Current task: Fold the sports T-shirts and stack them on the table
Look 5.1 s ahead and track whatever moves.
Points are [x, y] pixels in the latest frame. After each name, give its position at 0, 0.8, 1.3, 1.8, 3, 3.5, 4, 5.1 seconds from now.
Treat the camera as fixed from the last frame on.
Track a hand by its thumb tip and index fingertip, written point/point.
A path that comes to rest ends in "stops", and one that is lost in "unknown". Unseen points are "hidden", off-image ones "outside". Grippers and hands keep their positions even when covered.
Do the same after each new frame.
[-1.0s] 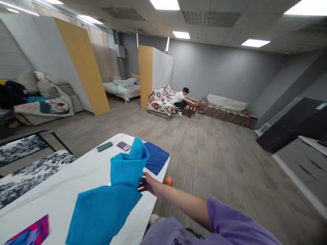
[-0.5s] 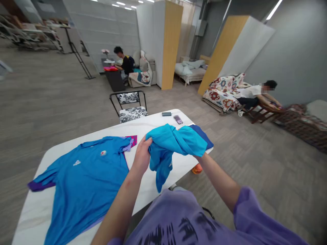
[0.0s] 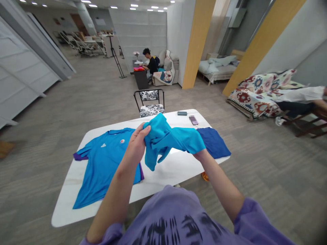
turquoise T-shirt with green logo: [168, 139] [154, 143] [143, 152] [92, 189] [116, 160] [110, 163] stops
dark blue polo with striped collar: [215, 142] [215, 142] [215, 142] [215, 142] [215, 142] [215, 142] [213, 141] [194, 144]
left hand: [151, 126]/[154, 125] [131, 128]/[124, 128] [83, 177]/[87, 182] outside [79, 180]/[77, 183] unknown
right hand: [191, 133]/[183, 135] [189, 112]/[184, 116] [159, 125]/[157, 121] [111, 135]/[114, 140] [133, 169]/[135, 169] [164, 156]/[166, 153] [211, 144]/[211, 146] unknown

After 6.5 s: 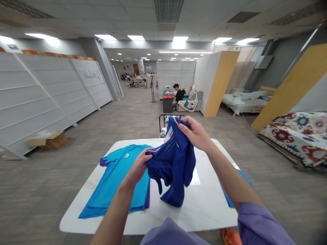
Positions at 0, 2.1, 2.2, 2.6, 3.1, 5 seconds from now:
dark blue polo with striped collar: [173, 162] [96, 176] [101, 169] [123, 170] [124, 169] [128, 178]
blue T-shirt with white print: [242, 181] [242, 181] [242, 181] [242, 181] [242, 181] [223, 208]
right hand: [179, 126]/[178, 127] [112, 129]/[120, 130] [117, 129]/[123, 129] [140, 147]/[147, 145] [151, 152]/[152, 154] [247, 222]/[247, 227]

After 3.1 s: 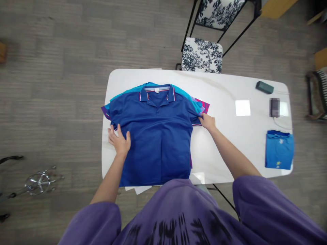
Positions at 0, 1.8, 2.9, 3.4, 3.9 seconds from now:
dark blue polo with striped collar: [156, 136] [168, 152] stops
blue T-shirt with white print: [279, 150] [271, 180] outside outside outside
left hand: [131, 134]/[120, 126] outside/[322, 186] unknown
right hand: [198, 113]/[201, 117] outside unknown

